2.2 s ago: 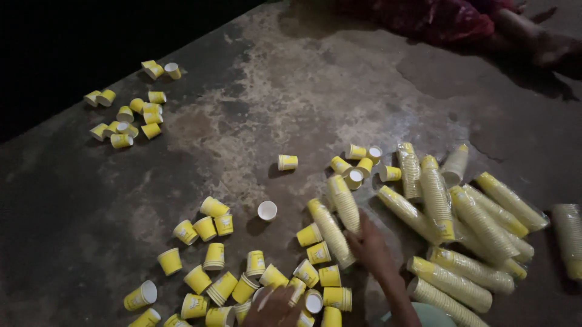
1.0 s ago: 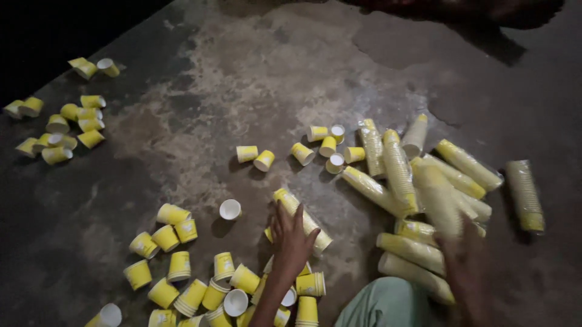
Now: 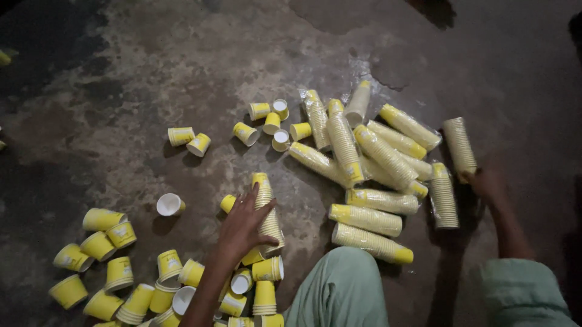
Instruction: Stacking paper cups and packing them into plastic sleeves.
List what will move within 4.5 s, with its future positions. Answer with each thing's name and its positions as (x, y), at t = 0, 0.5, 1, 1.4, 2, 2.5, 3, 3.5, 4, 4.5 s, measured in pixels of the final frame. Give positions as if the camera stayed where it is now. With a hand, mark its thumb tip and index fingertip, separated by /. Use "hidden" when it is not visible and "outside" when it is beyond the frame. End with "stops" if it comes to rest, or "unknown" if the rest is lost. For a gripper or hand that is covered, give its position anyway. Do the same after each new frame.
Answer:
plastic sleeve of yellow cups: (267, 212) (271, 209) (273, 209) (272, 209) (275, 207) (276, 206) (283, 203) (322, 197) (332, 195) (332, 195)
plastic sleeve of yellow cups: (460, 149) (488, 196) (480, 186) (487, 190) (464, 182) (466, 184) (471, 187) (420, 218) hidden hidden
left hand: (276, 246)/(276, 198) (279, 244)/(278, 198) (280, 244)/(279, 198) (280, 245)/(280, 197) (282, 242)/(281, 197) (283, 241)/(282, 195) (290, 237)/(286, 192) (323, 214)/(316, 179) (95, 284)/(98, 268) (16, 320)/(15, 303)
right hand: (463, 171)/(480, 166) (518, 208)/(520, 200) (476, 177)/(492, 181) (483, 195)/(494, 185) (461, 191)/(471, 173) (447, 200)/(463, 183) (438, 211)/(456, 183) (293, 237)/(309, 211) (236, 244)/(236, 225) (143, 282)/(128, 261)

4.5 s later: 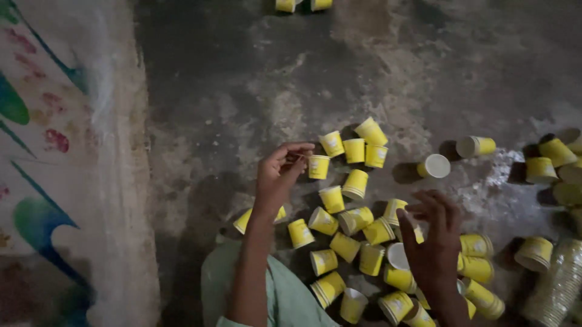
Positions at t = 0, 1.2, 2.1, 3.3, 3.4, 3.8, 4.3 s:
bunch of loose yellow cups: (302, 5) (302, 5) (303, 42) hidden hidden hidden hidden
stack of yellow paper cups: hidden hidden hidden (372, 209) (355, 191) (314, 144) (327, 157)
left hand: (305, 157)/(309, 145) (257, 123)/(265, 122) (235, 118)/(247, 116) (372, 227)/(380, 199) (360, 209)/(363, 183) (312, 148)/(318, 123) (329, 166)/(332, 141)
right hand: (402, 215)/(417, 194) (320, 75)/(318, 29) (285, 54)/(290, 29) (386, 210)/(398, 202) (391, 203)/(402, 198) (391, 190)/(396, 183) (358, 200)/(351, 182)

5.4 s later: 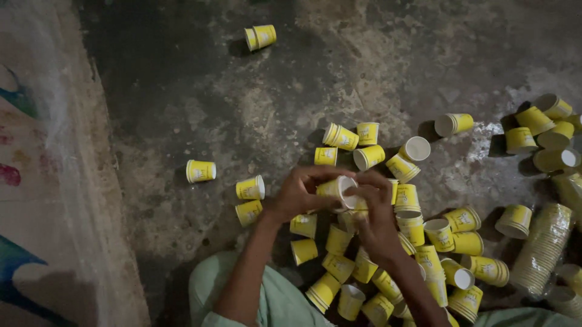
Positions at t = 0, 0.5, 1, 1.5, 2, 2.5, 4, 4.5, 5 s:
stack of yellow paper cups: (335, 193) (313, 165) (339, 190) (342, 205) (324, 167) (324, 165) (334, 170) (326, 161) (325, 160)
yellow paper cup: hidden (380, 191) (382, 183) (356, 206) hidden hidden hidden hidden hidden
yellow paper cup: hidden hidden hidden hidden hidden hidden (352, 193) (351, 194) (368, 190)
left hand: (340, 206)/(349, 176) (309, 173)/(310, 146) (341, 202)/(348, 169) (350, 221)/(361, 188) (329, 185)/(328, 153) (324, 178)/(318, 146) (337, 189)/(336, 153) (329, 177)/(323, 147) (328, 176)/(321, 146)
right hand: (355, 210)/(352, 191) (362, 214)/(357, 196) (398, 183)/(402, 174) (367, 203)/(369, 195) (345, 211)/(345, 193) (354, 202)/(366, 185) (395, 186)/(402, 171) (361, 203)/(349, 179) (365, 204)/(366, 192)

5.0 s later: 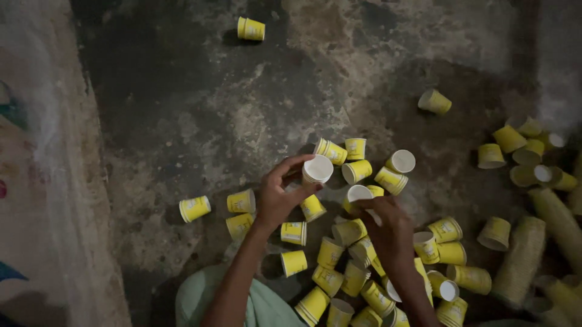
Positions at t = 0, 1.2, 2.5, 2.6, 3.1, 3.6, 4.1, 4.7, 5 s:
stack of yellow paper cups: (316, 171) (321, 174) (329, 184) (329, 183) (331, 187) (334, 193) (313, 172) (303, 162) (315, 173)
yellow paper cup: (358, 199) (373, 182) hidden hidden hidden hidden hidden hidden hidden
yellow paper cup: hidden (350, 204) (347, 203) (348, 200) (376, 184) (345, 192) hidden hidden hidden
yellow paper cup: hidden hidden hidden hidden hidden hidden hidden (327, 167) (366, 171)
left hand: (320, 186)/(312, 157) (325, 191)/(319, 159) (331, 204)/(330, 168) (331, 203)/(329, 167) (334, 207)/(334, 171) (335, 209)/(336, 179) (320, 193)/(316, 162) (308, 178)/(299, 144) (321, 188)/(314, 157)
right hand: (356, 213)/(356, 201) (380, 201)/(387, 195) (350, 218)/(348, 203) (351, 220)/(347, 208) (389, 198)/(393, 194) (356, 215)/(353, 201) (357, 202)/(360, 191) (322, 196)/(321, 177) (380, 193)/(381, 182)

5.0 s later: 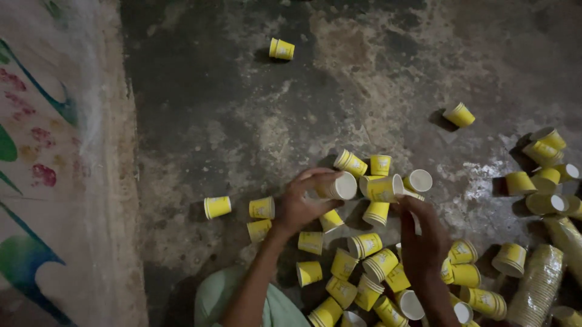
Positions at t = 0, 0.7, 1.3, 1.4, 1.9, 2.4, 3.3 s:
stack of yellow paper cups: (336, 186) (353, 198) (321, 163) (322, 164) (323, 163) (336, 174) (349, 189)
yellow paper cup: (385, 188) (367, 196) hidden hidden hidden hidden hidden
yellow paper cup: (417, 182) (417, 182) (417, 182) (417, 182) (416, 184) (417, 193) (362, 188)
left hand: (339, 201)/(336, 170) (353, 220)/(359, 187) (326, 182)/(315, 153) (326, 179)/(312, 151) (328, 180)/(314, 151) (339, 191)/(327, 160) (355, 208)/(356, 175)
right hand: (397, 210)/(400, 200) (380, 217)/(369, 201) (442, 197)/(444, 183) (438, 198)/(437, 183) (422, 198)/(424, 191) (415, 202)/(428, 203) (373, 217)/(364, 194)

